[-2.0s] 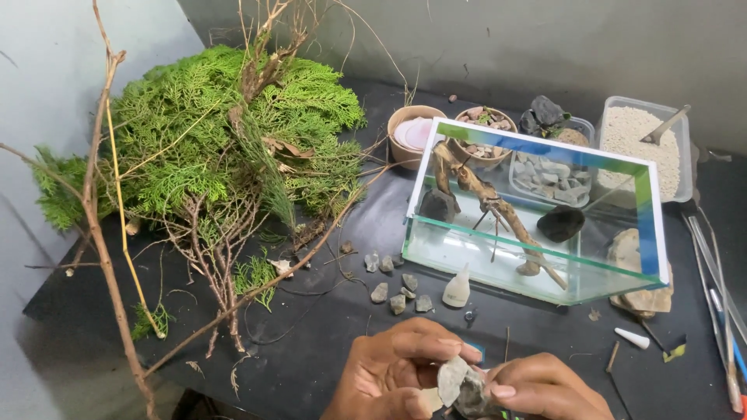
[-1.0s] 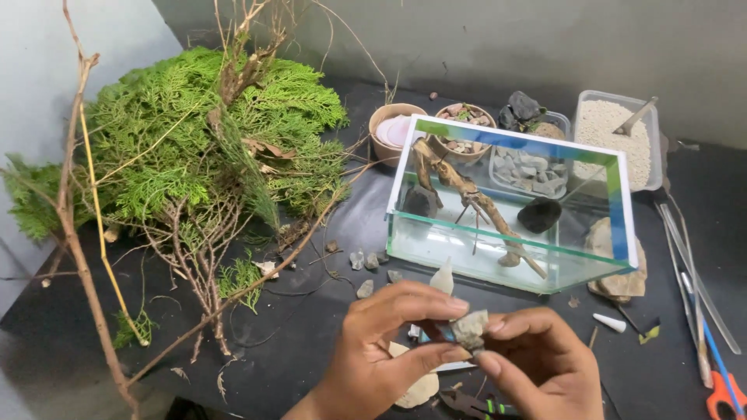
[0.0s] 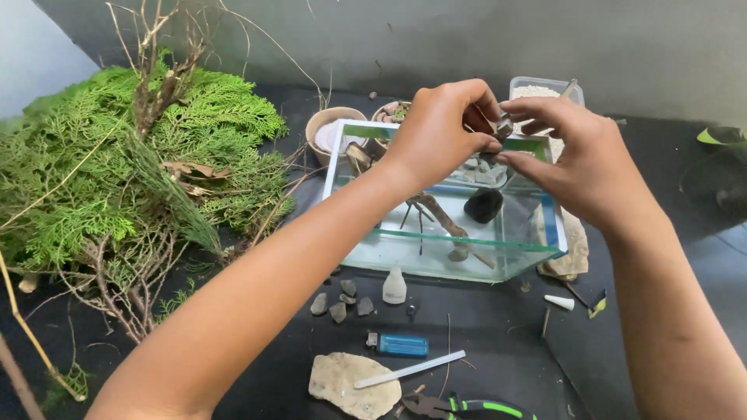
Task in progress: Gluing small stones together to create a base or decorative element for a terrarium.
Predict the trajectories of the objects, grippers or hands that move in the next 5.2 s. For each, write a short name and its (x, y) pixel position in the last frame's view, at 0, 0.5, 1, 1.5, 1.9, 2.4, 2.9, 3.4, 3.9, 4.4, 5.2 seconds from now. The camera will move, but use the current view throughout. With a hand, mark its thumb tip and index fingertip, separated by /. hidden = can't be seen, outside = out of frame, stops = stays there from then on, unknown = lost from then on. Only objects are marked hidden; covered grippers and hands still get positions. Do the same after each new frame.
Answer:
glued gray stone cluster: (501, 131) (494, 138) (495, 139) (493, 139) (492, 137) (486, 138) (489, 138) (489, 138) (489, 135) (488, 138) (486, 142)
left hand: (491, 139)/(494, 126) (488, 140)/(493, 132) (487, 136)/(493, 126) (475, 136)/(502, 117) (483, 150)/(507, 120) (478, 145)/(497, 131) (489, 152)/(505, 121) (486, 147)/(502, 127) (485, 148)/(506, 120) (486, 152)/(505, 123) (476, 144)/(507, 113)
right hand: (504, 162)/(503, 109) (506, 155)/(494, 118) (502, 152)/(496, 112) (541, 130)/(529, 97) (560, 130)/(556, 106) (554, 141)/(552, 116) (552, 142)/(551, 116) (555, 140)/(554, 114) (570, 135)/(568, 108) (570, 136)/(567, 111) (566, 136)/(559, 117)

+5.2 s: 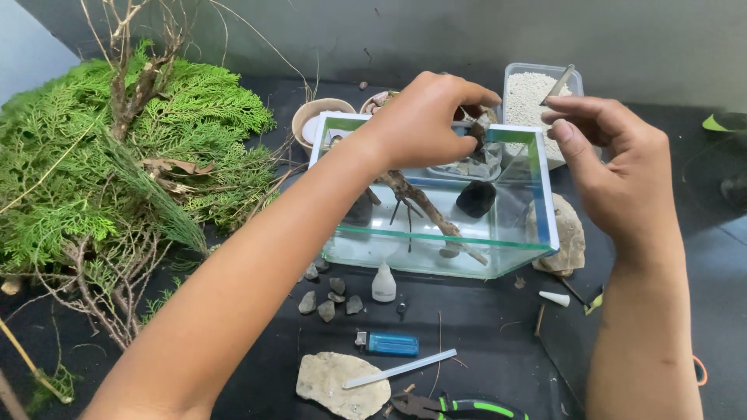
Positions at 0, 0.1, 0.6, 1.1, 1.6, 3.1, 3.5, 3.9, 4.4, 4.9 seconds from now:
left hand: (465, 135)/(498, 101) (473, 148)/(498, 110) (470, 150)/(497, 102) (477, 141)/(493, 115) (479, 144)/(490, 116) (473, 145)/(490, 118) (479, 148)/(491, 114) (481, 145)/(493, 117) stops
right hand: (559, 126)/(552, 105) (563, 124)/(545, 119) (564, 122)/(550, 121) (580, 115)/(561, 116) (579, 119)/(564, 118) (592, 115)/(587, 99) (589, 117)/(578, 102) (583, 120)/(574, 105) (573, 123)/(569, 109) (573, 123)/(568, 109)

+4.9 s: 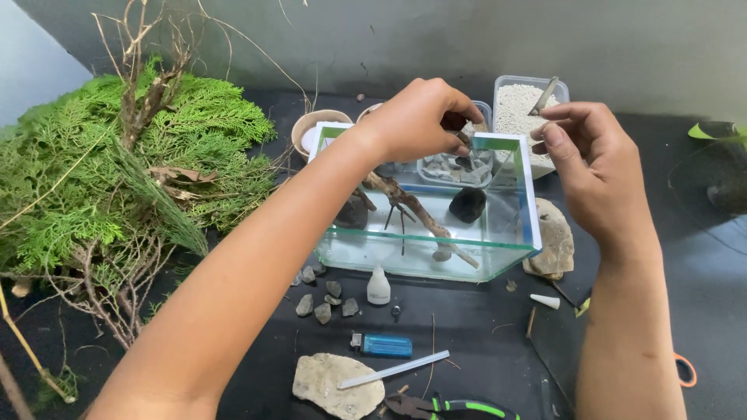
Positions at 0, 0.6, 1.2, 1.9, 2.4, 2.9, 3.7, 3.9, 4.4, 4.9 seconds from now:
glued gray stone cluster: (466, 138) (466, 137) (466, 139) (465, 131) (409, 79) (228, 317) (255, 311) (259, 311) (251, 317) (253, 313)
small white glue bottle: (378, 286) (378, 286) (378, 286) (378, 286) (378, 286) (378, 286) (378, 286) (378, 286) (361, 283) (388, 308)
left hand: (464, 152)/(479, 130) (464, 152)/(480, 130) (466, 156)/(485, 114) (464, 149)/(478, 127) (417, 120)/(426, 38) (229, 334)/(229, 284) (254, 316)/(257, 283) (258, 316)/(258, 287) (252, 319)/(255, 292) (252, 316)/(256, 292)

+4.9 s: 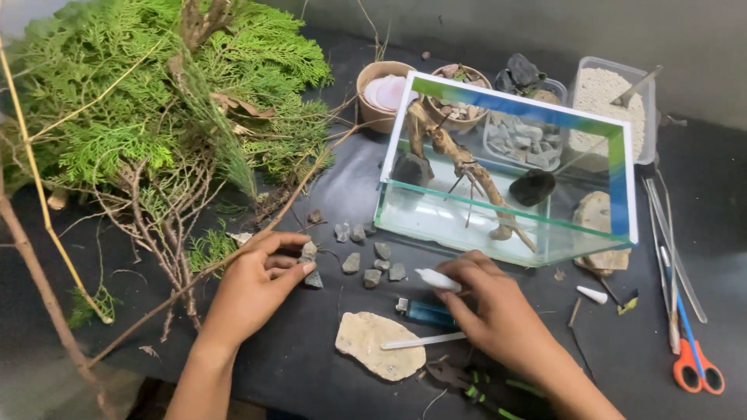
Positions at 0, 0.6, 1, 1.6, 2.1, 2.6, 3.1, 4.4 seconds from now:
left hand: (311, 266)/(313, 243) (314, 261)/(316, 236) (312, 260)/(312, 235) (353, 279)/(357, 250) (352, 274)/(360, 254) (350, 266)/(353, 248) (350, 268)/(351, 250) (350, 267)/(346, 244)
right hand: (442, 293)/(435, 279) (563, 275)/(578, 268) (593, 289)/(613, 304) (434, 322)/(431, 302) (631, 258)/(617, 260) (562, 252)/(565, 219) (563, 265)/(579, 230) (573, 250)/(613, 193)

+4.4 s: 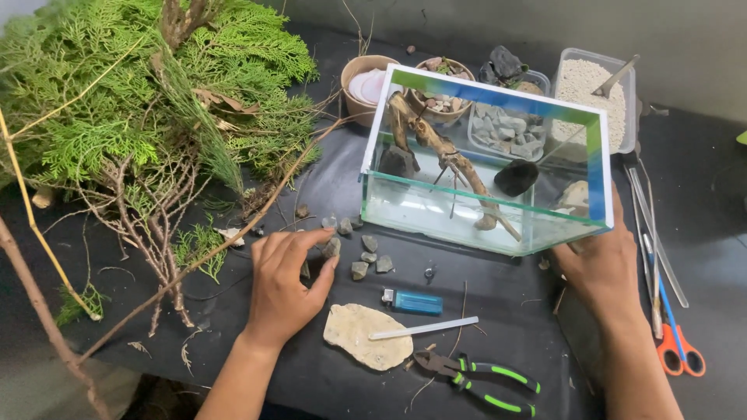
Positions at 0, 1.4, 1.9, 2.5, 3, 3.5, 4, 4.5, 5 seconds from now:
blue lighter: (413, 301) (413, 301) (404, 297) hidden hidden hidden hidden hidden (427, 276)
small pale gray stone: (331, 246) (336, 263) (293, 241) (294, 239) (301, 246) (299, 240) (297, 242) (317, 249) (365, 286)
small gray stone: (369, 243) (369, 243) (369, 243) (369, 243) (386, 251) (405, 260) (424, 270) (426, 263) (395, 280)
left hand: (335, 259)/(330, 236) (339, 275)/(327, 256) (295, 255)/(290, 227) (305, 251)/(293, 228) (318, 256)/(303, 232) (310, 249)/(299, 225) (311, 249)/(300, 228) (327, 263)/(323, 236) (367, 301)/(371, 270)
right hand: (556, 237)/(593, 180) (375, 299)/(365, 252) (403, 311)/(401, 288) (403, 273)/(403, 253) (387, 265)/(377, 254) (409, 270)/(412, 262) (411, 277)/(411, 269) (410, 272)/(405, 265) (392, 289)/(395, 273)

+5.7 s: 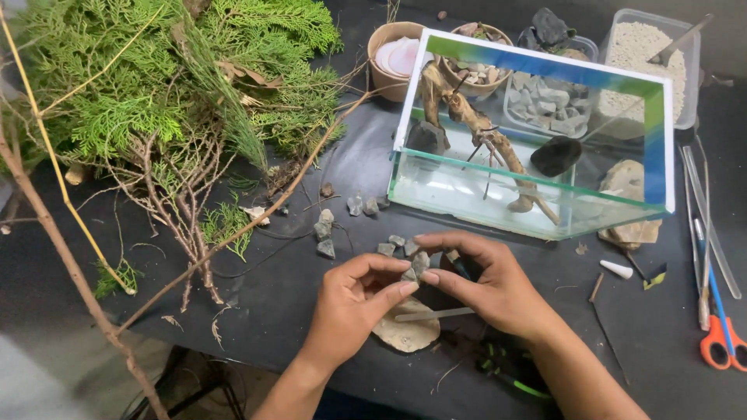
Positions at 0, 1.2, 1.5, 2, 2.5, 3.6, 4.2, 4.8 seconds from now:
blue lighter: (459, 264) (464, 256) (464, 254) hidden hidden hidden hidden (444, 235)
small pale gray stone: (410, 274) (290, 241) (296, 241) (341, 241) (342, 243) (327, 235) (331, 237) (362, 235)
small gray stone: (421, 262) (441, 250) hidden hidden hidden hidden hidden hidden
small gray stone: (370, 207) (370, 207) (370, 207) (370, 207) (370, 207) (370, 207) (386, 225) (407, 248)
left hand: (411, 288)/(410, 268) (292, 249)/(291, 223) (293, 249)/(286, 230) (340, 255)/(335, 229) (345, 258)/(334, 230) (329, 248)/(322, 224) (333, 251)/(327, 226) (363, 250)/(361, 220)
right hand: (427, 274)/(414, 248) (437, 258)/(437, 245) (438, 259)/(432, 239) (437, 258)/(428, 242) (404, 266)/(385, 242) (389, 273)/(384, 265) (388, 249)/(359, 203) (402, 244)/(403, 231)

